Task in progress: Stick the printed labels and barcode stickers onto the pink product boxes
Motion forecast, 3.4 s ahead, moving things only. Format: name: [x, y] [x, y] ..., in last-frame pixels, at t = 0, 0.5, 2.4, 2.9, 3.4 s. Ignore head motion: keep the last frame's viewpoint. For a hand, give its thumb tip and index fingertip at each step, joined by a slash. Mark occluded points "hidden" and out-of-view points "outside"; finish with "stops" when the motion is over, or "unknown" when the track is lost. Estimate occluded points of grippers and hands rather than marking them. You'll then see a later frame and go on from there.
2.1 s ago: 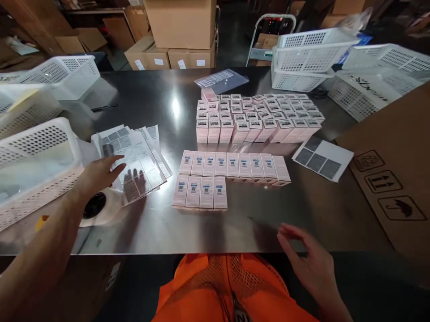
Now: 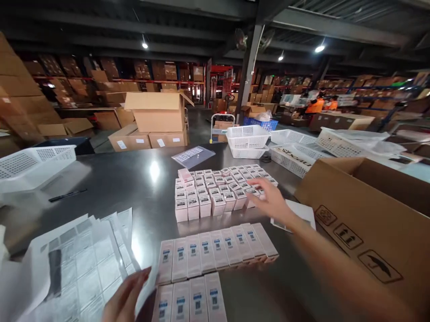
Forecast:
clear bag of barcode stickers: [193, 157] [190, 154] hidden [87, 279] [94, 271]
left hand: [151, 258]/[154, 256] [162, 222]/[167, 230] [153, 223]/[151, 219] [96, 246]/[90, 242] [96, 253]/[88, 251]
right hand: [247, 191]/[244, 184] [185, 161]/[185, 158] unknown

